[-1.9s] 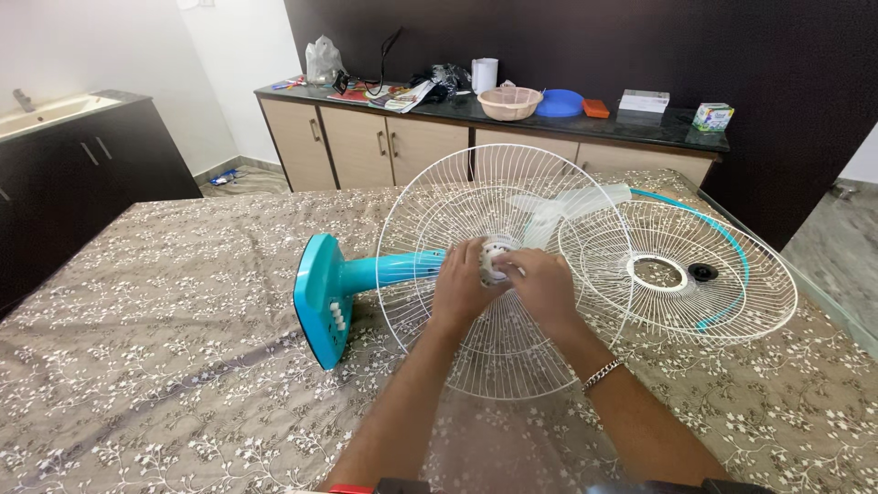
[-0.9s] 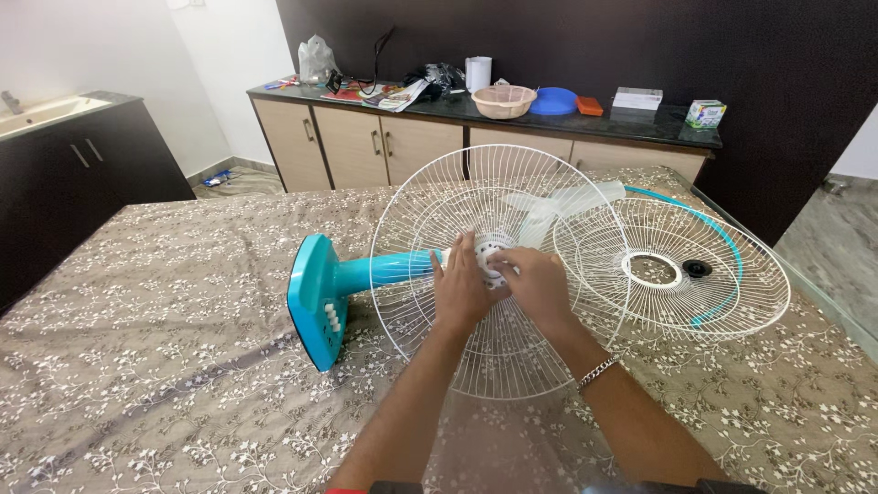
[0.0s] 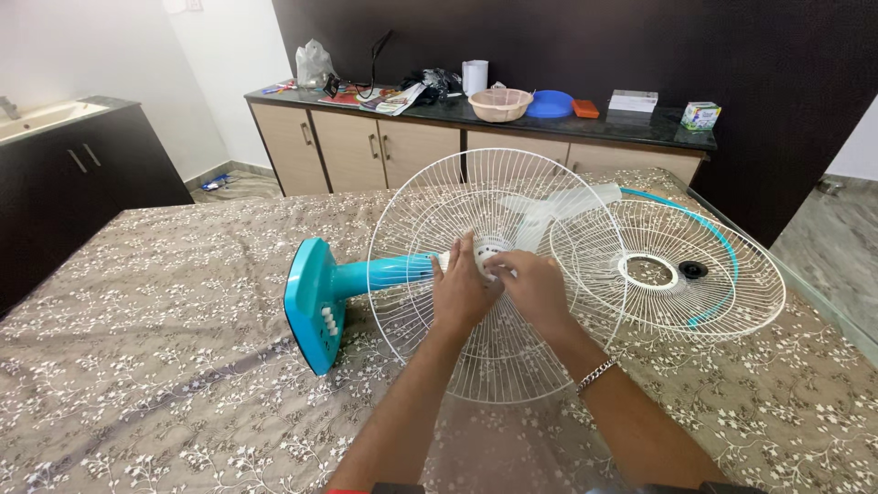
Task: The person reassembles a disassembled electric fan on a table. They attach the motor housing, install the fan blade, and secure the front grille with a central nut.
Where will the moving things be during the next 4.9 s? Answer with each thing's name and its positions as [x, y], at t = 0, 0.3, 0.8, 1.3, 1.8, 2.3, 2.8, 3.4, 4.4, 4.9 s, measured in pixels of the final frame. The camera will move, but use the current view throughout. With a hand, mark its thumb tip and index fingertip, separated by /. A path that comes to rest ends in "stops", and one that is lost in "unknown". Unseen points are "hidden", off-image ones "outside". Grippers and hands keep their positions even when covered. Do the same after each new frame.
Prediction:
left hand: [501, 281]/[467, 229] [481, 272]/[468, 231] [509, 312]/[476, 237] [512, 295]/[466, 237] [518, 303]/[472, 243] [516, 299]/[475, 241] [511, 295]/[476, 241] [511, 299]/[476, 242] [518, 300]/[476, 241] [492, 281]/[486, 252]
right hand: [491, 268]/[488, 264] [489, 267]/[489, 263] [490, 267]/[489, 260] [487, 277]/[492, 255] [491, 270]/[492, 256] [491, 285]/[490, 252] [478, 277]/[507, 267] [483, 276]/[508, 283] [482, 284]/[507, 266] [486, 281]/[506, 263]

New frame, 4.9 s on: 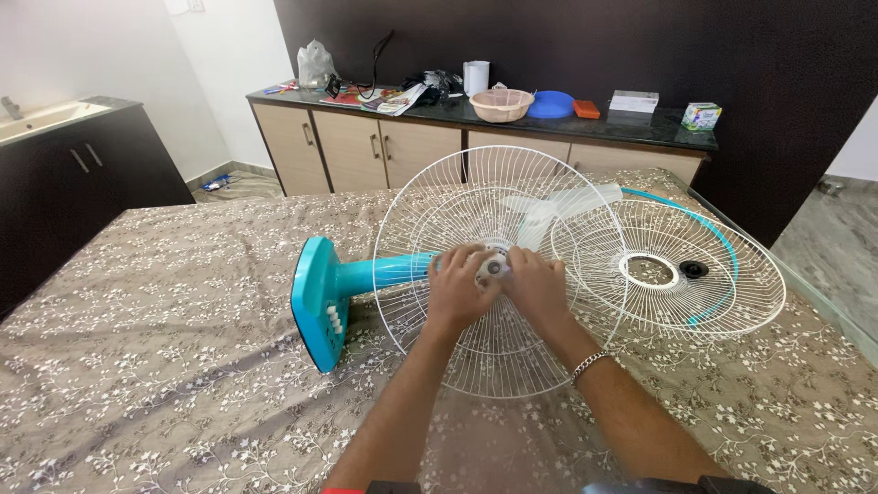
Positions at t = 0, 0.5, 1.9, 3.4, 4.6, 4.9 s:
left hand: [494, 282]/[489, 252] [497, 270]/[496, 262] [493, 263]/[487, 258] stops
right hand: [488, 281]/[509, 264] [485, 283]/[512, 261] [491, 283]/[504, 258] [488, 280]/[500, 247] stops

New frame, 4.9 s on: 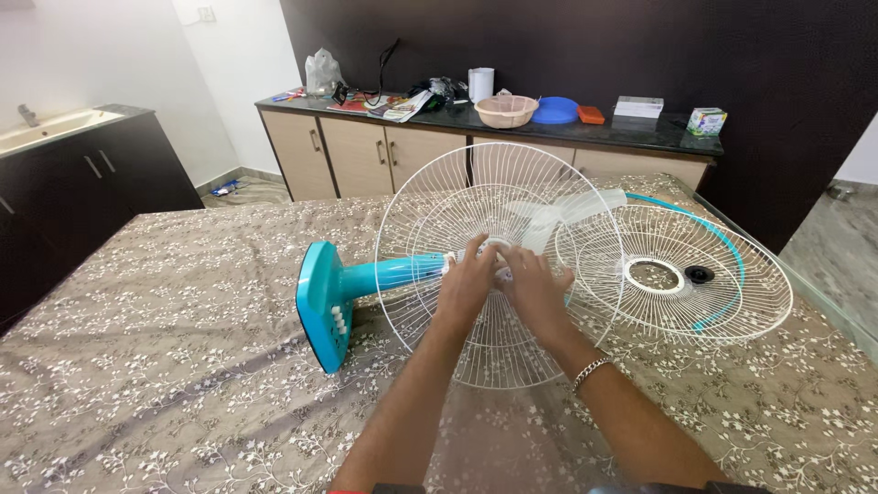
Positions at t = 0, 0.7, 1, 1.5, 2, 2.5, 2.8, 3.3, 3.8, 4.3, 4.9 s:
left hand: [495, 266]/[490, 255] [493, 262]/[490, 259] [493, 265]/[489, 259] [495, 266]/[490, 264] [496, 267]/[489, 262] [496, 268]/[490, 257] [488, 279]/[475, 244] [493, 305]/[475, 243] [496, 303]/[473, 241] [494, 306]/[474, 244] [505, 279]/[504, 257]
right hand: [493, 280]/[502, 250] [495, 283]/[502, 270] [491, 291]/[487, 268] [496, 280]/[504, 250] [486, 278]/[512, 250] [490, 277]/[496, 253] [490, 278]/[491, 250] [479, 275]/[494, 246] [496, 282]/[504, 253] [477, 277]/[506, 269] [494, 299]/[515, 269]

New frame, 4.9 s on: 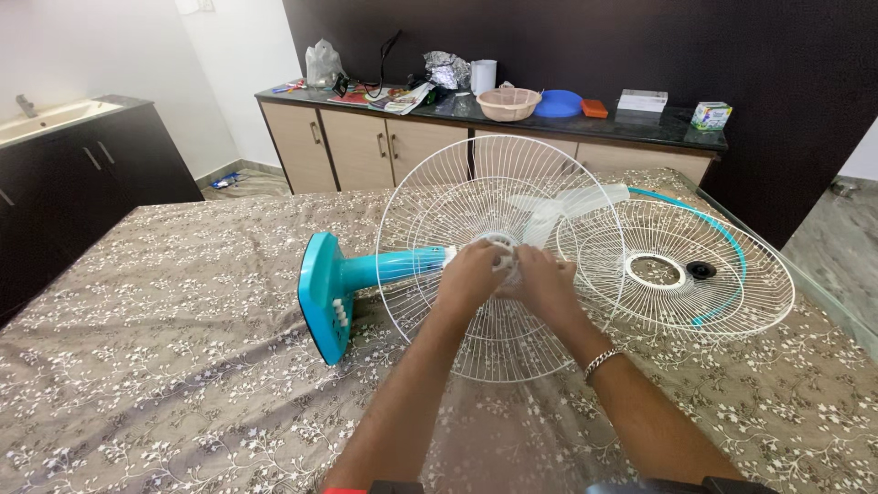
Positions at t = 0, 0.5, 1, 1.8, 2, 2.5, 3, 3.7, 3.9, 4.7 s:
left hand: [507, 273]/[506, 251] [494, 270]/[501, 256] [498, 258]/[491, 251] [500, 254]/[491, 243] [497, 251]/[491, 239] [496, 250]/[487, 243] [495, 250]/[486, 243] [497, 252]/[485, 248] stops
right hand: [496, 293]/[517, 264] [491, 289]/[510, 253] [494, 287]/[501, 248] [494, 290]/[503, 238] [494, 283]/[495, 237] [489, 275]/[506, 242] [487, 273]/[506, 253] [495, 273]/[492, 247] [500, 270]/[490, 247] [490, 273]/[501, 241]

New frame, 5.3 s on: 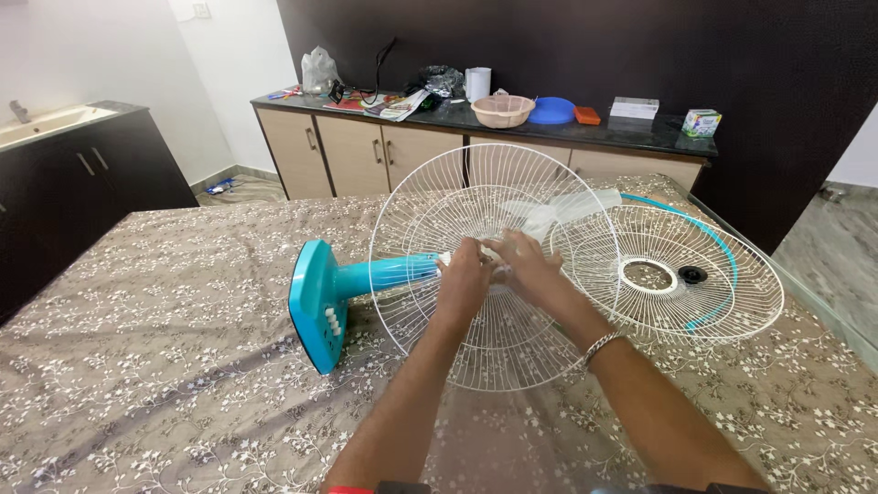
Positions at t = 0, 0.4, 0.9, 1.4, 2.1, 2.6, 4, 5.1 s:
right hand: [491, 278]/[485, 245] [509, 270]/[487, 251] [507, 271]/[490, 249] [506, 270]/[487, 248] [484, 277]/[503, 261] [491, 283]/[486, 253] [489, 278]/[503, 257] [503, 280]/[494, 249]

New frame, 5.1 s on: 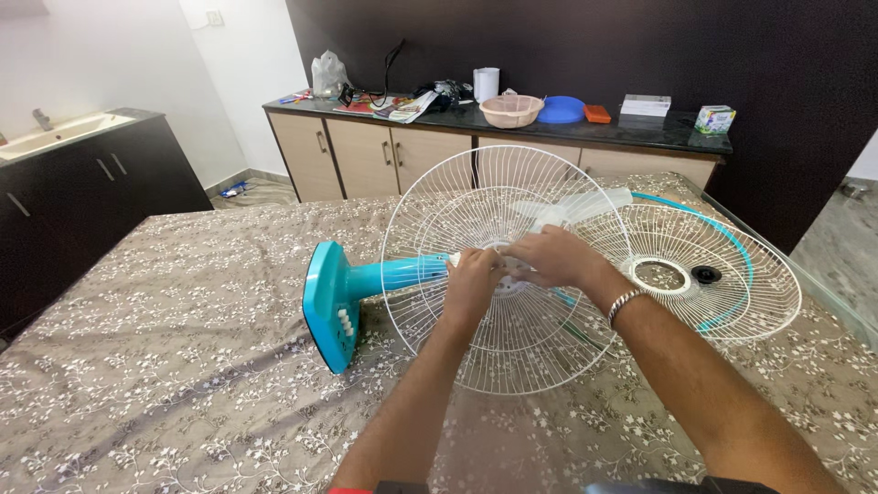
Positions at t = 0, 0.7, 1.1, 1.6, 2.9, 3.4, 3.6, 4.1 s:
left hand: [508, 271]/[499, 268] [509, 271]/[498, 268] [511, 279]/[496, 262] [502, 289]/[490, 257] [500, 290]/[482, 252] [498, 274]/[486, 257] stops
right hand: [511, 281]/[502, 250] [495, 286]/[510, 280] [497, 277]/[514, 279] [491, 278]/[496, 262] [503, 276]/[503, 267] stops

